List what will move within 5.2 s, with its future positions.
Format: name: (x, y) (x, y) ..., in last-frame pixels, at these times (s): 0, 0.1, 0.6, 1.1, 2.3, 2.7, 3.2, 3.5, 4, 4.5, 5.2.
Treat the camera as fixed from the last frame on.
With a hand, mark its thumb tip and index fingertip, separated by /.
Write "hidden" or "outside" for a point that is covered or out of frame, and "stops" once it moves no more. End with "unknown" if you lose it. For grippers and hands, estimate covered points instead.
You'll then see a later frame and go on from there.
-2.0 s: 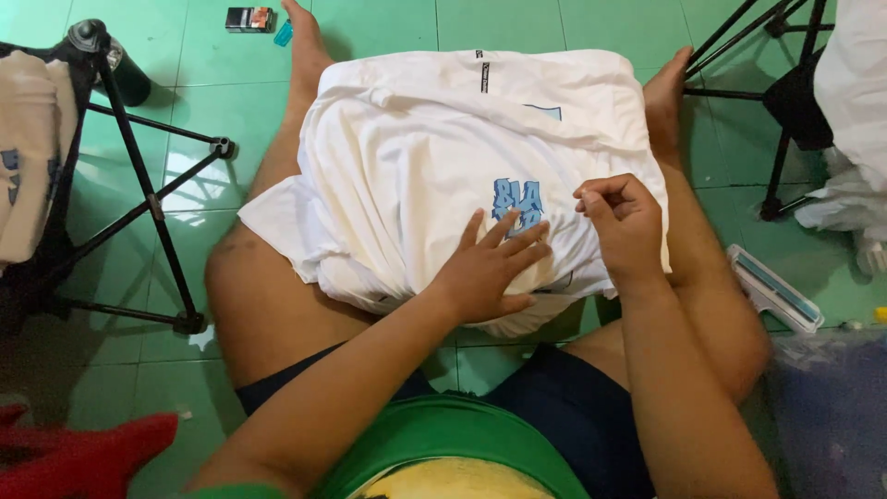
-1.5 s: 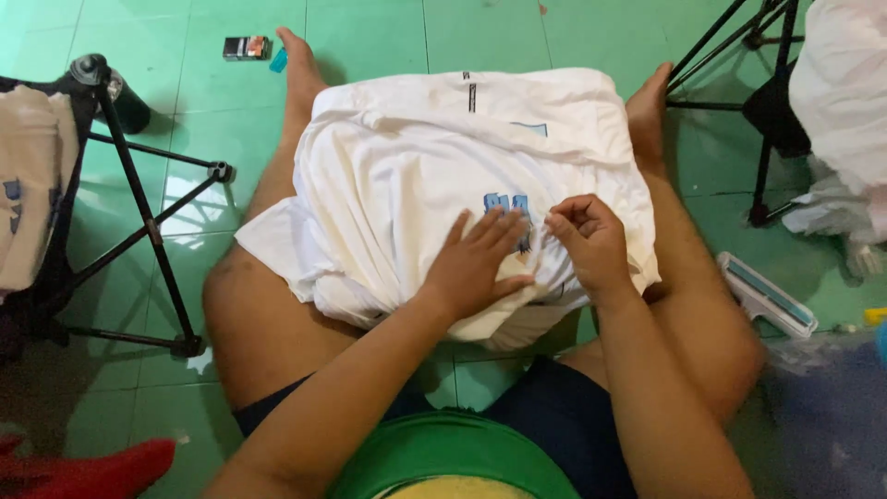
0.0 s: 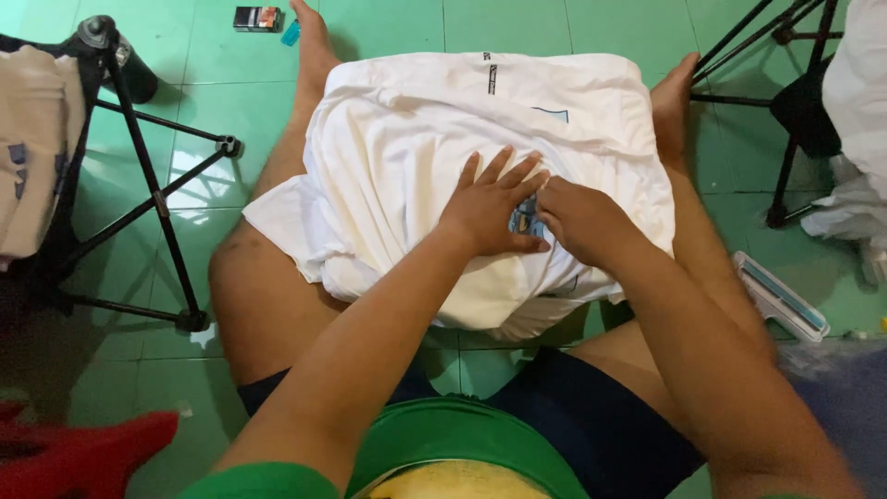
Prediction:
left hand: (548, 246)/(544, 177) (548, 245)/(544, 176) (546, 243)/(544, 174) (546, 244)/(545, 173) (546, 245)/(545, 174) (548, 245)/(545, 174) (543, 243)/(544, 172) (548, 244)/(545, 172) (552, 226)/(557, 174) (555, 238)/(558, 171) (556, 241)/(557, 169)
right hand: (542, 213)/(547, 215) (541, 215)/(549, 215) (544, 214)/(548, 217) (541, 211)/(546, 216) (542, 191)/(547, 196) (552, 193)/(549, 194) (537, 216)/(539, 214) (575, 185)/(566, 188) (555, 204)/(557, 198) (546, 199)/(546, 195) (551, 200)/(548, 199)

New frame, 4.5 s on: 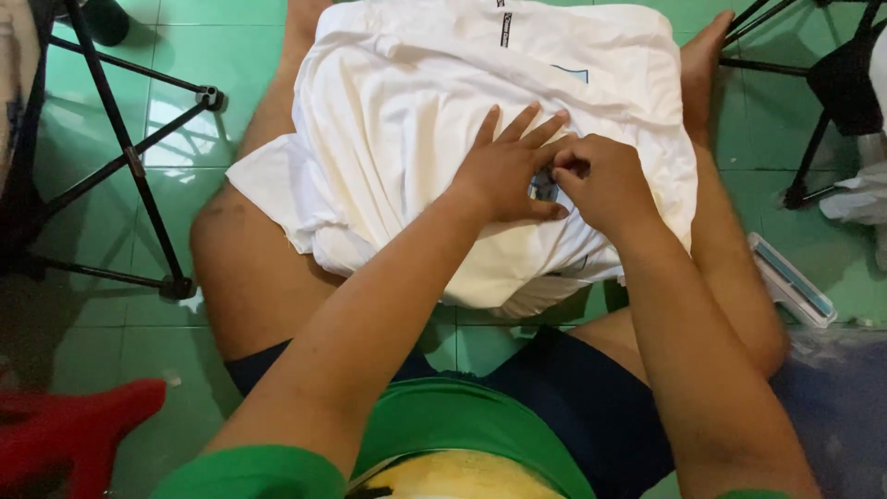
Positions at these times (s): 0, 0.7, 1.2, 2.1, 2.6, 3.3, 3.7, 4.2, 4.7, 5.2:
left hand: (564, 213)/(572, 139) (566, 216)/(571, 136) (567, 223)/(571, 134) (566, 228)/(569, 136) (568, 229)/(572, 136) (564, 230)/(568, 164) (545, 246)/(549, 218) (541, 250)/(551, 212) (532, 265)/(549, 242) (549, 253)/(553, 201)
right hand: (556, 169)/(557, 165) (561, 170)/(558, 169) (560, 173)/(558, 167) (559, 178)/(557, 171) (571, 194)/(562, 190) (587, 181)/(581, 176) (586, 180)/(579, 178) stops

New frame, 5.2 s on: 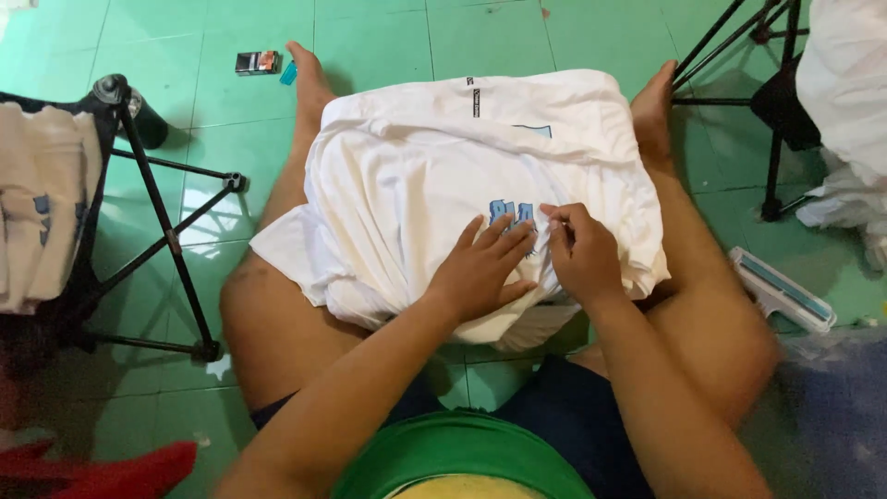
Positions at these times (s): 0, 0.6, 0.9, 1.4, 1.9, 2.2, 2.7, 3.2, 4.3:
left hand: (535, 285)/(535, 239) (533, 284)/(538, 247) (534, 246)/(535, 207) (535, 252)/(526, 195) (536, 253)/(527, 192) (536, 253)/(527, 192) (536, 256)/(532, 203) (531, 291)/(539, 253) (541, 291)/(543, 250)
right hand: (552, 221)/(552, 221) (560, 223)/(556, 220) (546, 230)/(544, 231) (541, 238)/(540, 238) (536, 221)/(534, 220) (538, 220)/(537, 219) (571, 221)/(566, 219) (552, 228)/(554, 218) (594, 217)/(604, 199)

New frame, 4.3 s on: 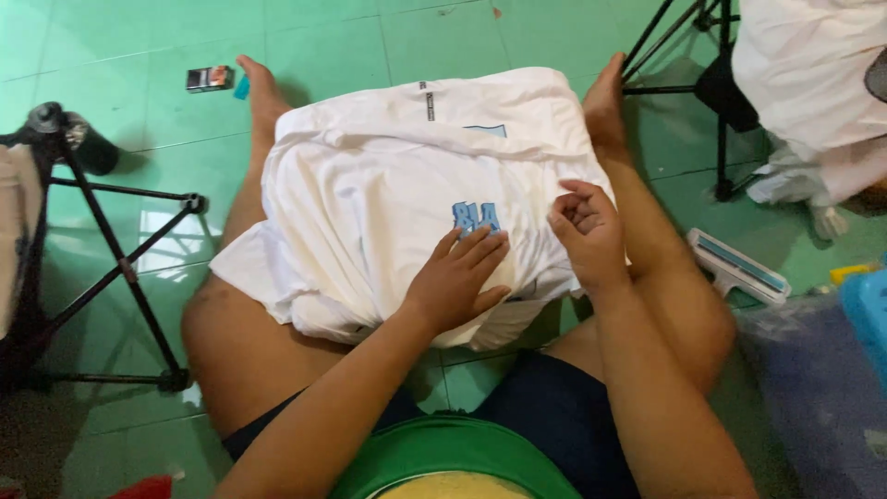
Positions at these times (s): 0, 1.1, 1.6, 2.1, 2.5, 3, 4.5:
white lint roller brush: (736, 269) (736, 266) (731, 274) (722, 177) (552, 222) (463, 230) (541, 199)
left hand: (507, 289)/(506, 247) (501, 291)/(508, 252) (466, 277)/(466, 247) (446, 242)/(436, 205) (523, 384)/(549, 351) (425, 227)/(426, 195) (499, 255)/(502, 242)
right hand: (552, 211)/(559, 193) (713, 275)/(744, 276) (690, 221)/(692, 218) (735, 219)/(730, 206) (615, 241)/(607, 218) (503, 217)/(503, 209) (591, 175)/(571, 177)

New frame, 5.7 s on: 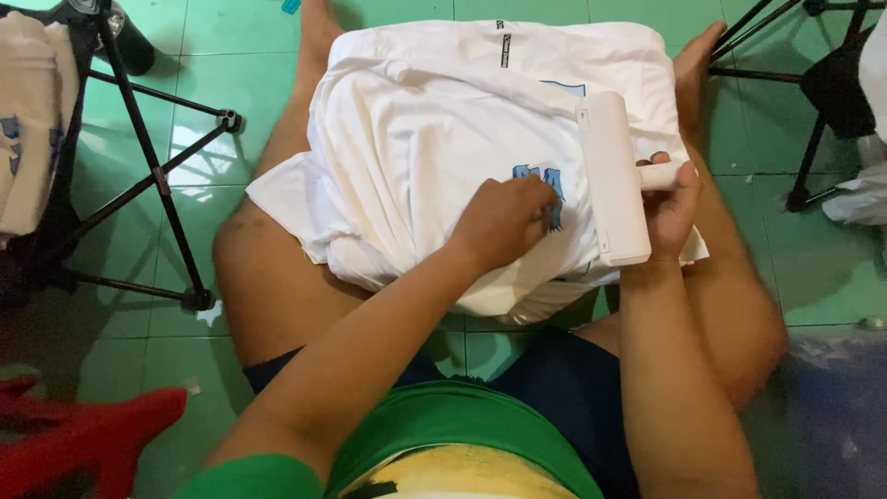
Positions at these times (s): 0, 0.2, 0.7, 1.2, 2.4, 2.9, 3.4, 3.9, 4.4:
white lint roller brush: (622, 179) (623, 177) (613, 195) (604, 198) (607, 202) (606, 202) (607, 200) (606, 203) (566, 191)
left hand: (545, 210)/(545, 208) (554, 221)/(557, 211) (552, 213)/(552, 205) (552, 214)/(548, 207) (534, 260)/(543, 239) (535, 276)/(537, 260) (535, 268)/(524, 260) (540, 271)/(543, 242) (498, 177)/(509, 149)
right hand: (687, 164)/(655, 159) (686, 164)/(654, 161) (670, 165)/(661, 173) (660, 173)/(649, 183) (671, 174)/(656, 181) (668, 174)/(654, 181) (669, 173)/(654, 181) (669, 176)/(655, 181) (638, 172)/(624, 174)

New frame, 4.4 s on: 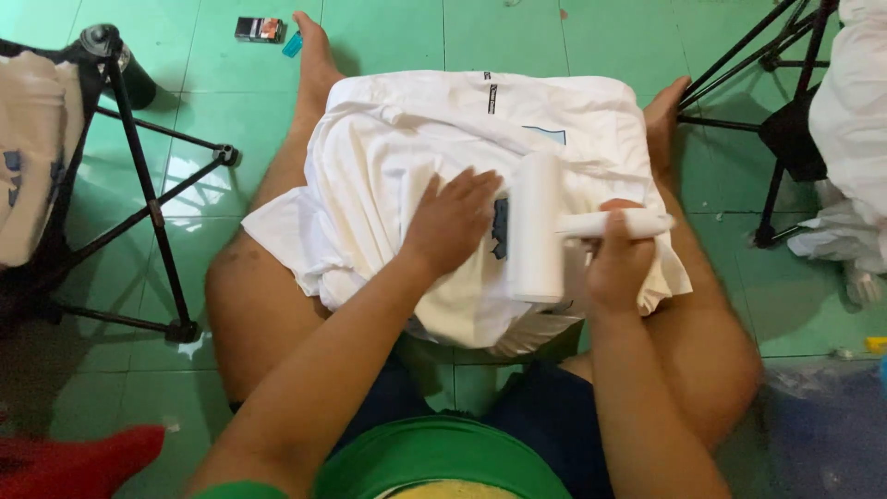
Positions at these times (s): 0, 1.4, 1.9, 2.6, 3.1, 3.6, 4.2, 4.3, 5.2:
white lint roller brush: (553, 226) (524, 233) (536, 227) (518, 236) (571, 237) (550, 239) stops
left hand: (489, 211)/(499, 185) (470, 211)/(473, 181) stops
right hand: (618, 210)/(606, 211) (573, 213)/(567, 215) (588, 209)/(582, 211) (565, 211)/(559, 213) (614, 212)/(608, 215) (592, 217)/(586, 219) (605, 219)/(594, 225) (605, 220)/(595, 224) (596, 224)/(584, 229)

